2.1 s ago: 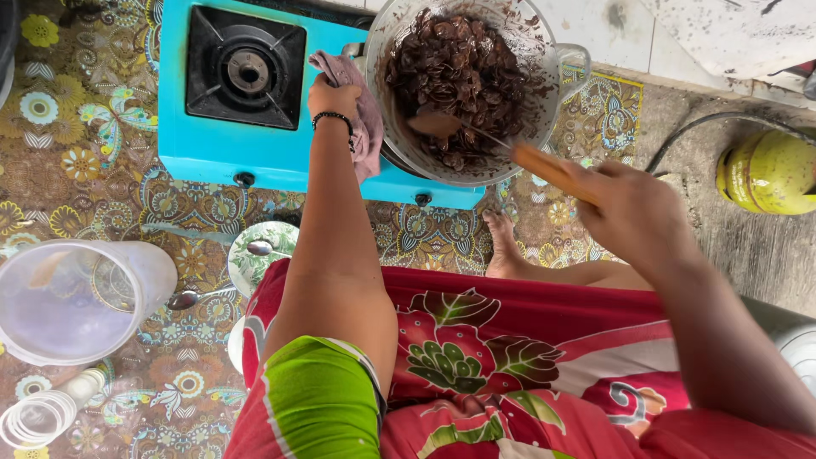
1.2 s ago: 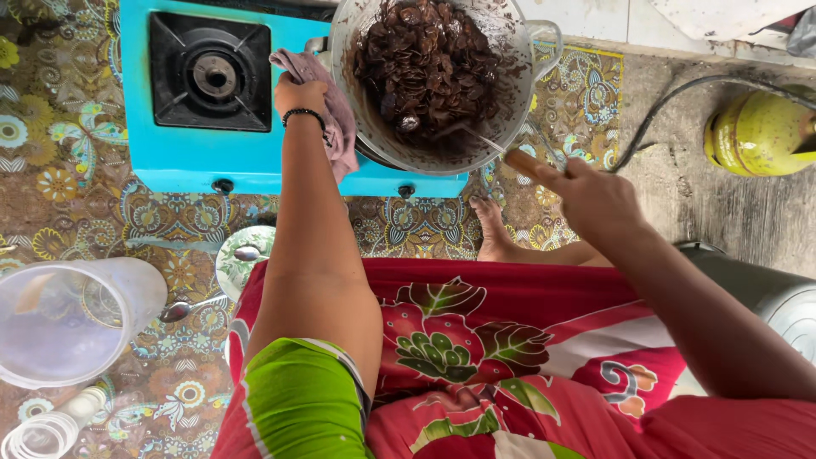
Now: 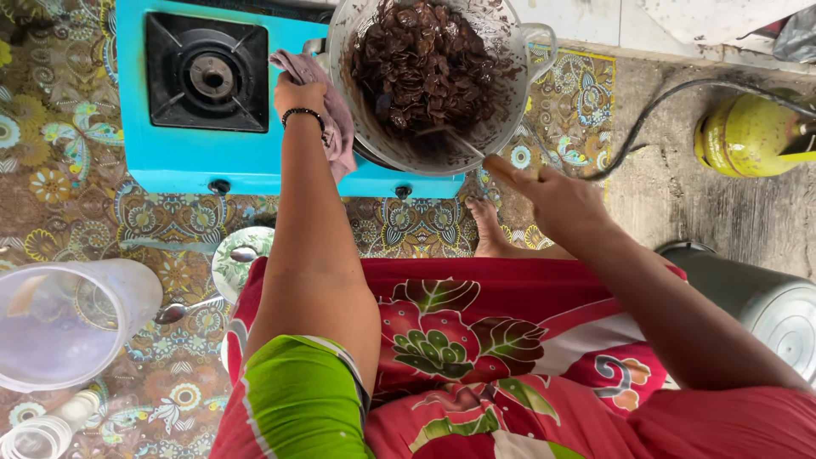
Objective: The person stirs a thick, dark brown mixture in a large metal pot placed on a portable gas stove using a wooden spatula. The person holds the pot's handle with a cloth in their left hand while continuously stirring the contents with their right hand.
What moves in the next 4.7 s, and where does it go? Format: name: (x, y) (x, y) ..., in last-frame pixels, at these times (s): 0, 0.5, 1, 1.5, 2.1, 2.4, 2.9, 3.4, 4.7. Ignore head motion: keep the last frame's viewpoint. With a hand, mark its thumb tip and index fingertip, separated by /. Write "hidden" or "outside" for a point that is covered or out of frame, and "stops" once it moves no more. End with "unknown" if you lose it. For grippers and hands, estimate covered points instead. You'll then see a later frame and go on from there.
metal spatula with wooden handle: (486, 159) (532, 149) (542, 138) (551, 111) (512, 26) (502, 2) (476, 5) (454, 52) (519, 73)
mauve cloth: (328, 111) (328, 117) (329, 112) (326, 116) (327, 114) (327, 116) (322, 121) (320, 125) (314, 133)
left hand: (319, 89)/(301, 77) (321, 93)/(309, 85) (311, 83)/(297, 75) (321, 90)/(298, 77) (319, 88)/(295, 75) (311, 82)/(290, 74) (310, 80)/(283, 96) (317, 109)/(290, 94) (310, 103)/(279, 92)
right hand: (542, 204)/(506, 166) (631, 169)/(538, 150) (610, 162)/(539, 143) (614, 133)/(585, 117) (548, 74)/(545, 44) (540, 48)/(538, 13) (521, 66)/(503, 18) (504, 88)/(481, 70) (555, 115)/(535, 82)

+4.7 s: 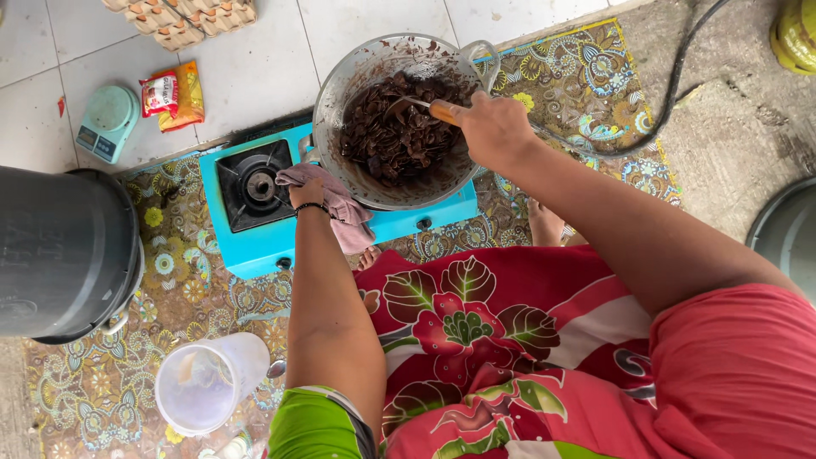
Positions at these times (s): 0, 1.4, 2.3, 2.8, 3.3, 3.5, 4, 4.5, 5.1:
metal spatula with wooden handle: (432, 107) (459, 103) (439, 92) (436, 111) (442, 95) (446, 72) (426, 75) (392, 152) (464, 157)
right hand: (479, 126)/(453, 107) (518, 117)/(485, 100) (471, 107)/(466, 97) (492, 126)/(473, 103) (488, 122)/(480, 109) (491, 92)/(482, 68) (467, 88)/(463, 71) (455, 147)/(426, 145) (522, 148)/(463, 155)

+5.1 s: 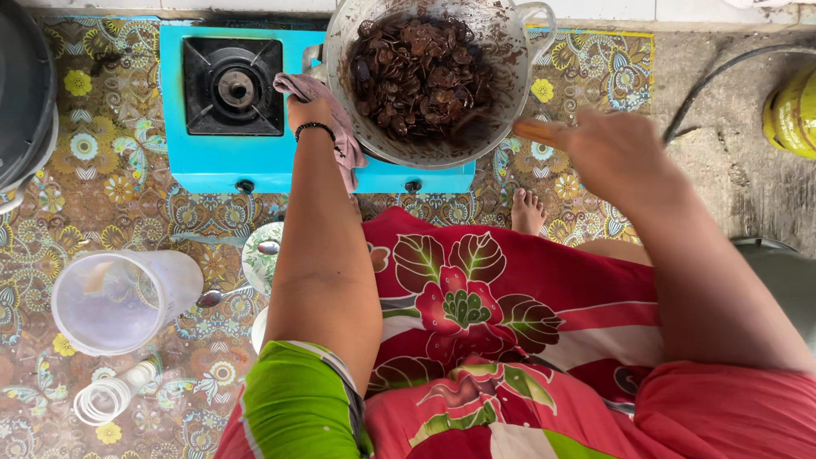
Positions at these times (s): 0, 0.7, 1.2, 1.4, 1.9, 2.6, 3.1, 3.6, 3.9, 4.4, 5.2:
metal spatula with wooden handle: (514, 126) (541, 85) (543, 110) (506, 119) (483, 132) (522, 113) (561, 36) (545, 23) (541, 52) (531, 92) (530, 31)
mauve cloth: (335, 124) (333, 125) (331, 129) (335, 122) (334, 126) (327, 139) stops
right hand: (582, 137)/(514, 124) (604, 113)/(548, 86) (626, 116)/(550, 109) (557, 143)/(534, 132) (523, 159)/(512, 148) (551, 134)/(557, 141) (595, 82)/(581, 53) (576, 57)/(574, 31) (574, 83)/(566, 89) (566, 108)/(571, 126) (553, 56)/(565, 72)

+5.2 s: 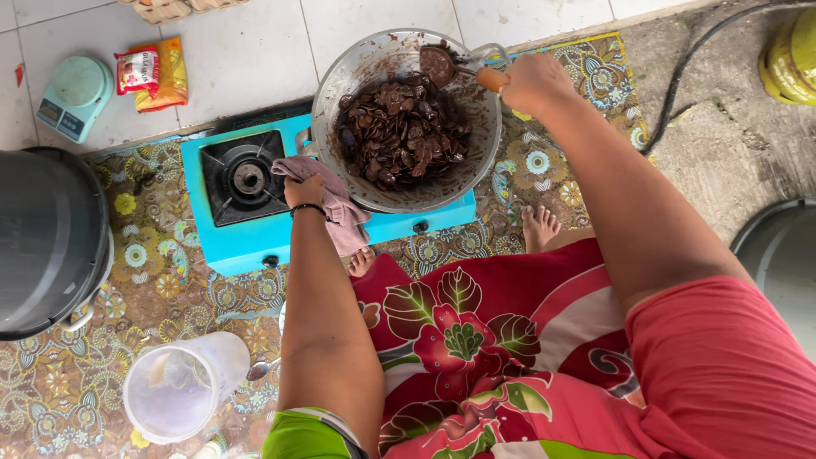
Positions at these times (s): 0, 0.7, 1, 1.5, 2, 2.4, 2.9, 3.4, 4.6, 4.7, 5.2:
metal spatula with wooden handle: (478, 75) (395, 115) (436, 100) (436, 109) (464, 42) (473, 83) (490, 110) (449, 135) (487, 60) (489, 61) (480, 58)
right hand: (506, 91)/(520, 102) (446, 114)/(413, 108) (497, 110)/(467, 95) (479, 128)/(463, 113) (499, 71)/(499, 56) (514, 91)/(493, 82) (483, 111)/(542, 123) (479, 138)/(486, 133) (525, 93)/(525, 65) (524, 93)/(524, 63) (521, 82)/(512, 62)

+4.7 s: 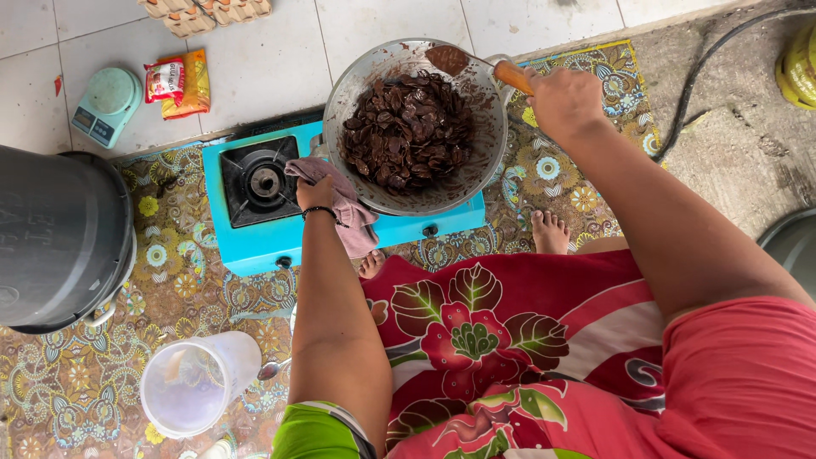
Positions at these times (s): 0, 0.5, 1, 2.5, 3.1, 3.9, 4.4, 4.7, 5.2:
metal spatula with wooden handle: (495, 69) (486, 67) (420, 98) (445, 184) (420, 214) (444, 180) (479, 97) (460, 102) (483, 122)
mauve cloth: (344, 203) (345, 201) (345, 202) (306, 213) (316, 217) (319, 216) (324, 204) (332, 207) (342, 206)
left hand: (328, 177)/(312, 176) (329, 179)/(315, 176) (329, 179)/(313, 177) (296, 211)/(264, 202) (321, 220)/(292, 213) (315, 208)/(289, 202) (306, 194)/(280, 192) (326, 198)/(311, 181) (342, 200)/(337, 203)
right hand: (530, 100)/(529, 71) (527, 89)/(518, 70) (475, 119)/(444, 100) (487, 213)/(479, 182) (457, 225)/(453, 206) (486, 202)/(476, 178) (508, 112)/(521, 112) (492, 122)/(495, 107) (505, 131)/(514, 125)

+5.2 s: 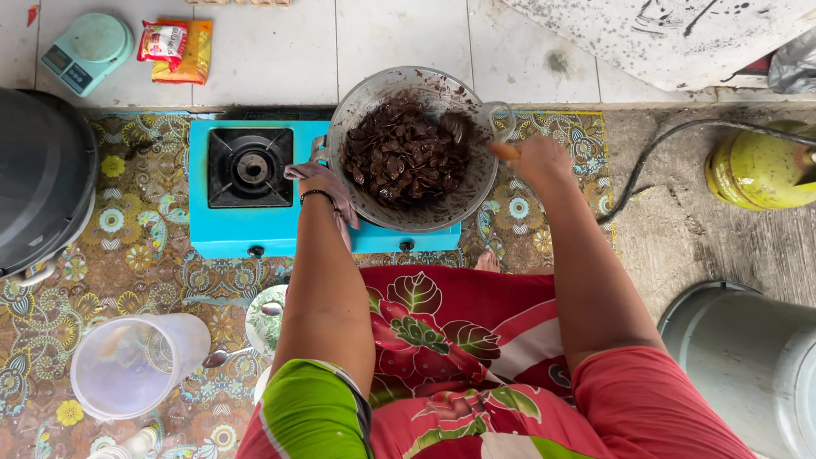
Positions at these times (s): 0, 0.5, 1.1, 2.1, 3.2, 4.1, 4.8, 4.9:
metal spatula with wooden handle: (488, 145) (466, 165) (494, 165) (458, 174) (494, 118) (464, 101) (435, 81) (425, 86)
mauve cloth: (333, 195) (339, 195) (342, 190) (340, 182) (344, 189) (338, 185) (345, 183) (345, 181)
left hand: (335, 189)/(327, 191) (321, 178)/(320, 179) (331, 182)/(325, 180) (326, 177)/(322, 171) (332, 188)/(327, 185) (330, 157)/(317, 164) (355, 201)/(332, 161) (351, 200)/(333, 161)
right hand: (507, 157)/(513, 154) (494, 189)/(496, 174) (514, 176)/(531, 174) (489, 175)/(491, 190) (524, 154)/(524, 134) (507, 125)/(499, 101) (496, 77)/(469, 65) (482, 83)/(455, 72)

